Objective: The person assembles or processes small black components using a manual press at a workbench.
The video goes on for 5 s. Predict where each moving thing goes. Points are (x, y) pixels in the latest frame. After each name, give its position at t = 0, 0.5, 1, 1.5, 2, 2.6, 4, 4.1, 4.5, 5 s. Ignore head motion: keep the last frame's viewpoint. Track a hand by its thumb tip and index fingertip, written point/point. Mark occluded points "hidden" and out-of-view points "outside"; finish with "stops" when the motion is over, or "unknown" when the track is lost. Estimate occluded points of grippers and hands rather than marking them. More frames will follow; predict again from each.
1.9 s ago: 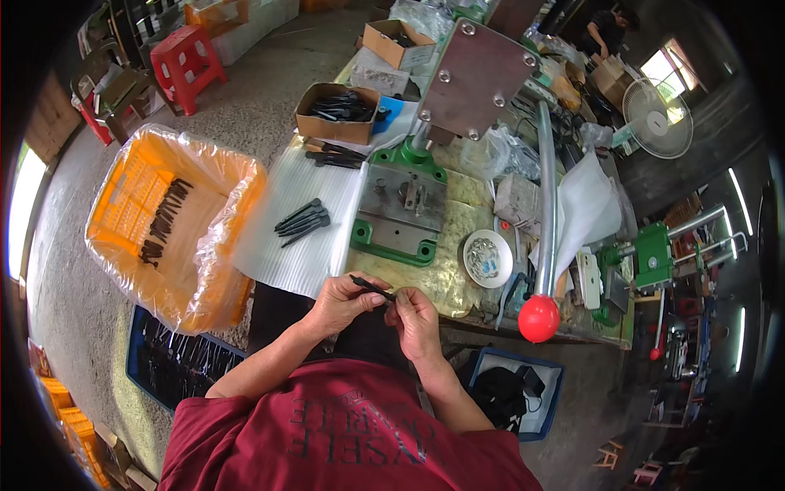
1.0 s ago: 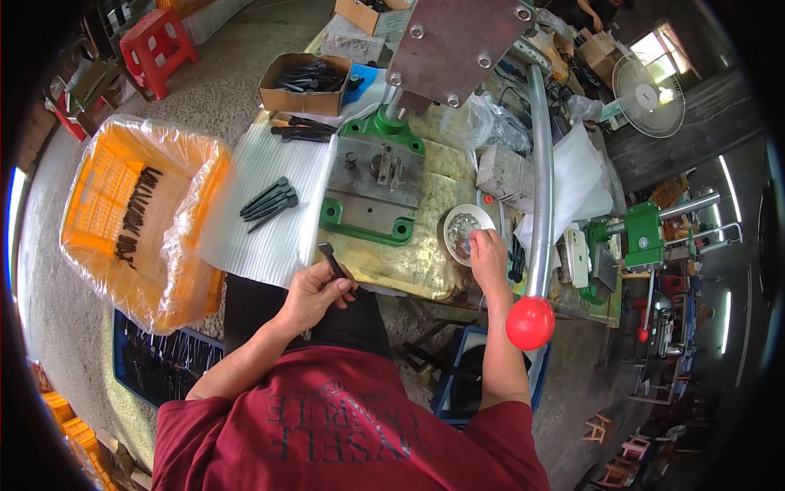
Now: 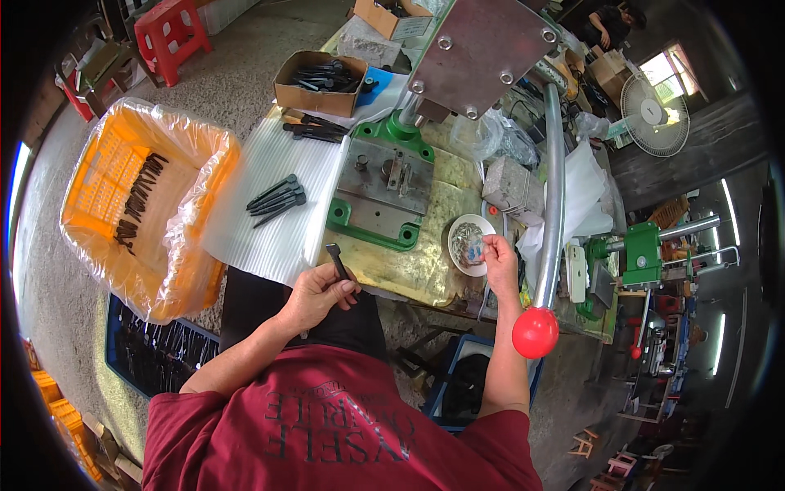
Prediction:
long black component with rounded end: (342, 270) (351, 275) (372, 270) (351, 262) (340, 258) (348, 272) (338, 161) (354, 152) (383, 149) (383, 149)
tiny metal pin: (482, 247) (473, 249) (388, 280) (375, 288) (372, 286) (368, 283) hidden hidden hidden hidden
left hand: (352, 282)/(356, 284) (360, 286)/(364, 286) (380, 285)/(383, 285) (360, 274)/(365, 275) (349, 267)/(356, 265) (358, 279)/(364, 276) (346, 169)/(349, 168) (362, 158)/(365, 157) (387, 158)/(387, 156) (387, 155)/(387, 152)
right hand: (485, 246)/(484, 238) (473, 249)/(471, 251) (390, 278)/(389, 284) (382, 284)/(380, 291) (381, 281)/(376, 288) (379, 280)/(374, 288) (386, 288)/(378, 292) (389, 288)/(381, 292) (393, 289)/(385, 293) (395, 289)/(390, 292)

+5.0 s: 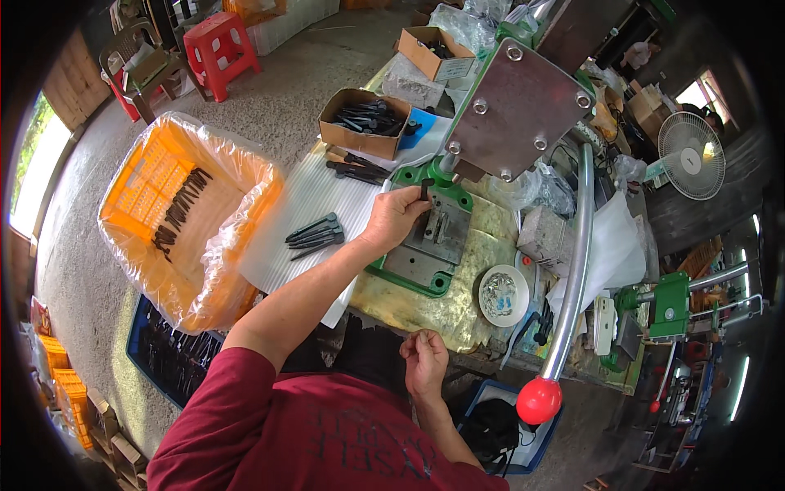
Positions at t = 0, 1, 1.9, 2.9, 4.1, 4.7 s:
long black component with rounded end: (424, 196) (441, 202) (442, 204) (437, 202) (352, 200) (316, 218)
steel press lever with red ball knob: (579, 273) (580, 285) (559, 268) (568, 274) (577, 282) (583, 266)
left hand: (428, 203)/(428, 199) (431, 209)/(440, 199) (437, 212)/(438, 199) (439, 208)/(437, 200) (361, 199)/(367, 205) (315, 224)/(313, 217)
right hand: (423, 334)/(417, 336) (523, 448)/(527, 400) (489, 374)/(500, 377) (489, 383)/(505, 380) (577, 420)/(588, 387) (516, 352)/(511, 346)

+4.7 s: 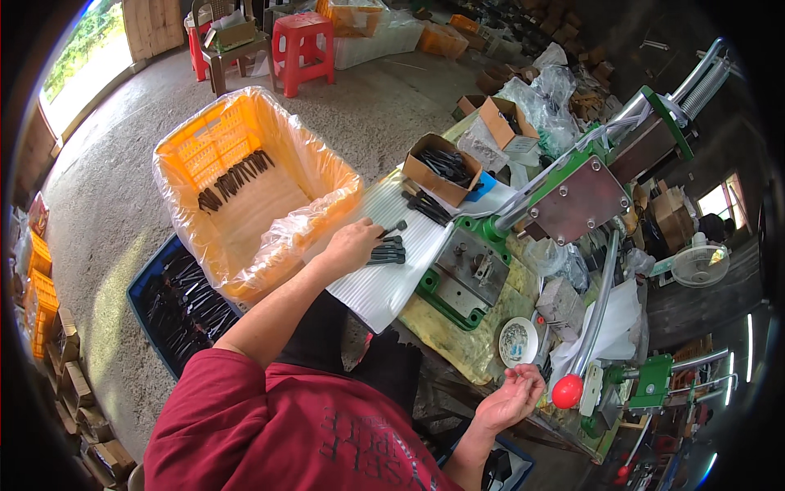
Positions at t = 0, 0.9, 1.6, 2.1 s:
long black component with rounded end: hidden hidden (420, 208) (412, 312)
left hand: (382, 238)/(381, 232) (396, 222)/(399, 213) (401, 209)/(403, 203) (392, 301)/(395, 295)
right hand: (531, 379)/(528, 374) (512, 362)/(509, 357) (482, 346)/(478, 344) (443, 332)/(445, 327)

